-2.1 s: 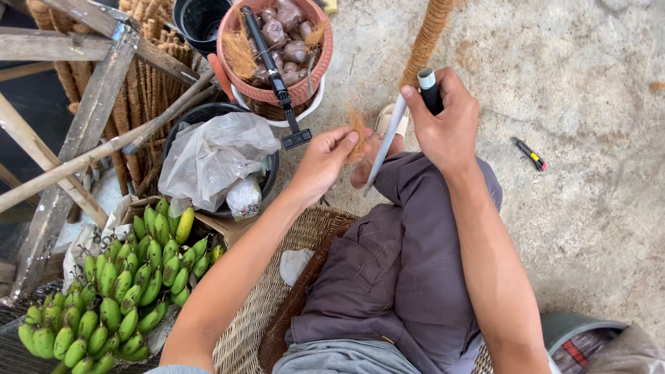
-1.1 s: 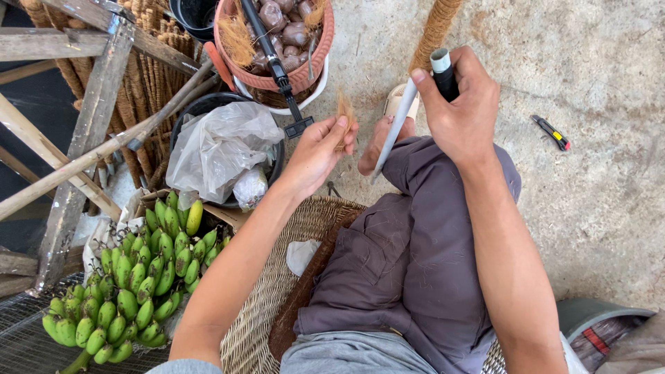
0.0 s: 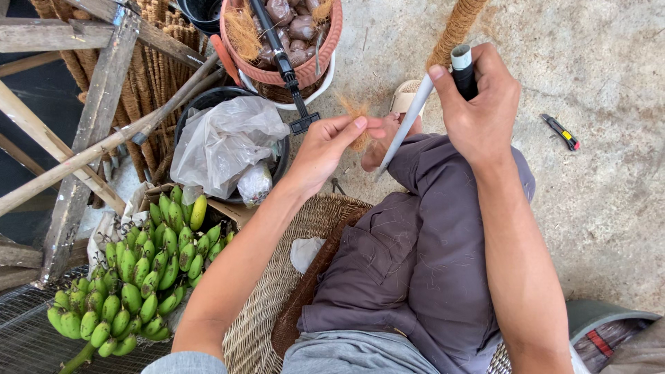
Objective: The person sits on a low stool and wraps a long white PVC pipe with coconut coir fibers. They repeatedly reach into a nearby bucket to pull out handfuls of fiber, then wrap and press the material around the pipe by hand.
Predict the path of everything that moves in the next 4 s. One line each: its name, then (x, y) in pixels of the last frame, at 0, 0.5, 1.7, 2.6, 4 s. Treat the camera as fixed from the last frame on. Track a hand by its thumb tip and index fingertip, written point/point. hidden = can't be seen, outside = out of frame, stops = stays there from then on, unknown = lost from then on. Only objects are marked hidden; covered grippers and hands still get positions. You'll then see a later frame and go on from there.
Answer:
white PVC pipe wrapped in coir: (441, 58) (441, 58) outside outside outside
black thread spool: (464, 72) (465, 71) outside outside hidden
small tuft of coir fiber: (356, 122) (363, 124) outside outside outside
left hand: (363, 121)/(379, 126) (365, 122)/(387, 129) outside outside outside
right hand: (438, 66)/(459, 77) (437, 65)/(459, 78) outside outside outside

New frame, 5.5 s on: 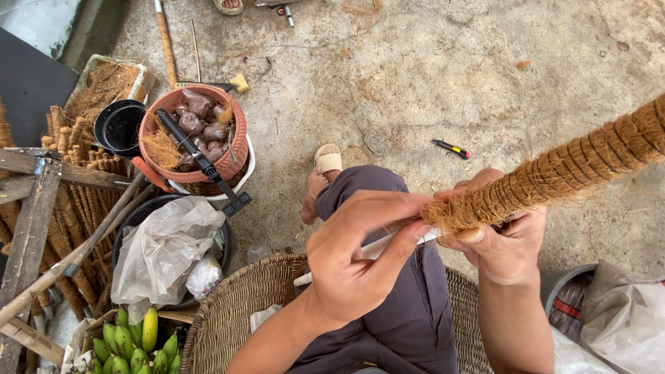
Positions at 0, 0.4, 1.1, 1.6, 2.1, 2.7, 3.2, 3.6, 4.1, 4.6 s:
white PVC pipe wrapped in coir: (490, 204) (494, 196) (514, 176) (516, 176) (497, 168) (494, 182) (491, 211) (496, 175) (475, 163) (358, 116)
black thread spool: (503, 223) (503, 220) (534, 193) (533, 190) (517, 188) (512, 201) (512, 231) (530, 186) (504, 172) (379, 123)
small tuft of coir fiber: (439, 216) (455, 212) (478, 189) (472, 190) (459, 185) (451, 196) (443, 219) (453, 189) (432, 177) (338, 124)
left hand: (421, 228)/(410, 203) (451, 238)/(434, 223) (459, 215)/(463, 192) (454, 210)/(449, 185) (442, 202)/(435, 190) (430, 212)/(428, 197) (417, 228)/(422, 217) (433, 215)/(432, 190) (417, 194)/(414, 177) (153, 123)/(155, 131)
right hand: (471, 233)/(456, 201) (469, 222)/(466, 194) (489, 203)/(476, 175) (492, 209)/(474, 177) (468, 203)/(464, 163) (465, 214)/(457, 174) (457, 245)/(446, 186) (480, 206)/(464, 177) (465, 182)/(450, 163) (349, 119)/(346, 112)

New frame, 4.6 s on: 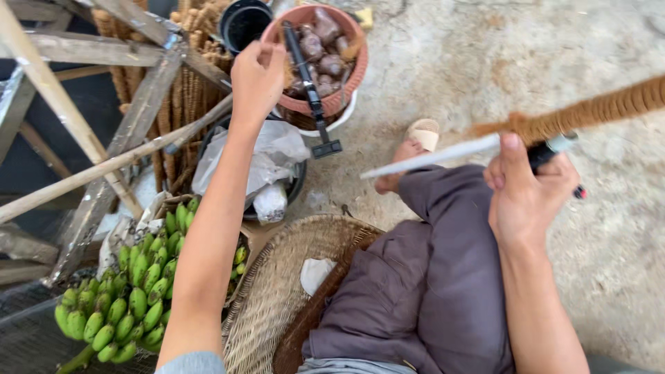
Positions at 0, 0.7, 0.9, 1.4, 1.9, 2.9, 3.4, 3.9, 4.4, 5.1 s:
white PVC pipe wrapped in coir: (525, 130) (492, 109) (494, 111) (488, 107) (488, 106) (491, 112) (492, 117) (494, 118) (503, 119) (608, 126)
black thread spool: (548, 151) (504, 125) (509, 125) (506, 123) (505, 123) (506, 129) (509, 134) (510, 136) (519, 137) (644, 152)
small tuft of coir fiber: (490, 129) (456, 113) (456, 115) (454, 114) (455, 114) (459, 120) (461, 123) (464, 124) (472, 125) (544, 143)
large clump of coir fiber: (285, 71) (285, 71) (285, 71) (271, 43) (269, 52) (272, 63) (281, 99) (272, 55) (279, 61) (279, 61)
small tuft of coir fiber: hidden hidden hidden hidden hidden hidden hidden outside (295, 44) (509, 217)
left hand: (280, 41)/(277, 49) (346, 50)/(348, 46) (334, 41)/(329, 34) (264, 48)/(260, 49) (271, 46)/(262, 23) (253, 60)/(249, 41) (285, 91)/(270, 78) outside/(252, 1) unknown
right hand: (510, 130)/(509, 118) (468, 117)/(467, 114) (471, 119)/(470, 118) (469, 117)/(470, 107) (471, 117)/(473, 116) (471, 125)/(473, 121) (475, 128)/(479, 128) (476, 129)/(481, 133) (485, 131)/(490, 135) (578, 151)/(581, 165)

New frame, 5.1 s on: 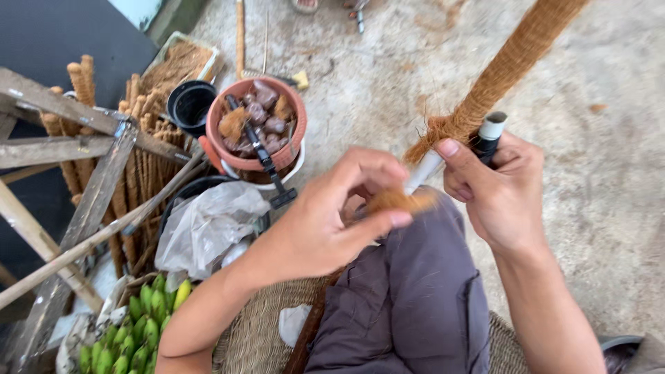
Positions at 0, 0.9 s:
white PVC pipe wrapped in coir: (459, 125) (531, 210)
black thread spool: (487, 138) (553, 240)
small tuft of coir fiber: (400, 203) (480, 241)
left hand: (398, 219)/(396, 182) (478, 265)/(456, 250)
right hand: (447, 146)/(454, 156) (491, 247)/(487, 247)

